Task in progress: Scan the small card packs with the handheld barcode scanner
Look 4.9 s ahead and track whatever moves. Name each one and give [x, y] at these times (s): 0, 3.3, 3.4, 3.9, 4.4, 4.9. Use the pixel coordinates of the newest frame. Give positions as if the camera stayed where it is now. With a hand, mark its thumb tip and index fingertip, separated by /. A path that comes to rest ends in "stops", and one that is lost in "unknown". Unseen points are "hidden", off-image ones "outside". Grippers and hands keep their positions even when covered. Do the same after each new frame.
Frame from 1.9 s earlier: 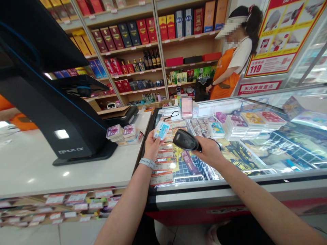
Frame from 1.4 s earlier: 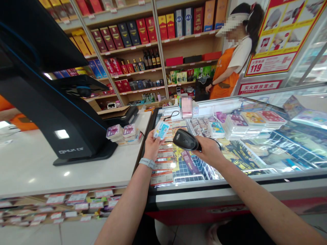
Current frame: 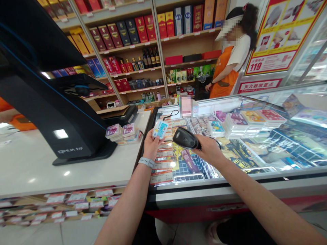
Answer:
black handheld barcode scanner: [186, 139] [191, 134] [191, 134] [189, 136] stops
blue card pack: [160, 129] [219, 125] stops
right hand: [193, 146]/[191, 141] [195, 142]/[196, 135] [194, 142]/[196, 136] [193, 144]/[194, 138] stops

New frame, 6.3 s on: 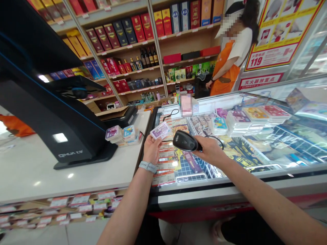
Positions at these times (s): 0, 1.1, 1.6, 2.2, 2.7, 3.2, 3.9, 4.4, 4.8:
left hand: [162, 137]/[159, 133] [160, 138]/[154, 132] [161, 137]/[156, 128] stops

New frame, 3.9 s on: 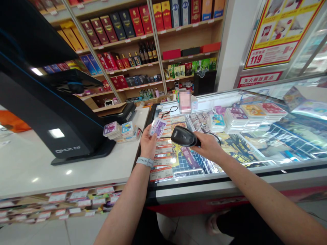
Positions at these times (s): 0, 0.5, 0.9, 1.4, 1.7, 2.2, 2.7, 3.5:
left hand: [158, 132]/[152, 125] [158, 132]/[152, 125] [158, 133]/[152, 125] [159, 133]/[154, 125] [159, 133]/[153, 125] [159, 132]/[153, 125] [158, 133]/[152, 125] [164, 135]/[161, 131]

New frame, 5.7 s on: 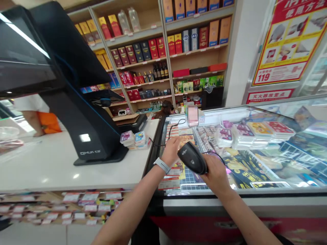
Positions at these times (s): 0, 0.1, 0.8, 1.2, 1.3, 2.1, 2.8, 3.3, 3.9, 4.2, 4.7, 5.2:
black handheld barcode scanner: [192, 158] [188, 160] [175, 167] [175, 168] [176, 169] [188, 167] [193, 165] [193, 165] [195, 158] [196, 142] stops
purple card pack: [126, 137] [126, 137] [124, 137] [123, 136] [124, 135] [164, 141] [160, 147] [163, 146] [164, 140] [167, 132] stops
left hand: [186, 147]/[185, 140] [178, 148]/[179, 140] [126, 145]/[127, 137] [122, 142]/[123, 136] [123, 141]/[123, 137] [167, 148]/[163, 144] [157, 145]/[157, 144] [166, 152]/[163, 143] [165, 143]/[161, 136] [168, 135]/[162, 130] [165, 137]/[160, 130] [165, 138]/[161, 133]
right hand: [198, 164]/[197, 156] [195, 166]/[193, 157] [185, 174]/[179, 164] [187, 174]/[180, 164] [188, 175]/[180, 164] [198, 174]/[193, 164] [203, 172]/[197, 162] [203, 172]/[198, 162] [201, 166]/[200, 158] [199, 151]/[200, 144] [196, 149]/[196, 144] [197, 150]/[197, 145]

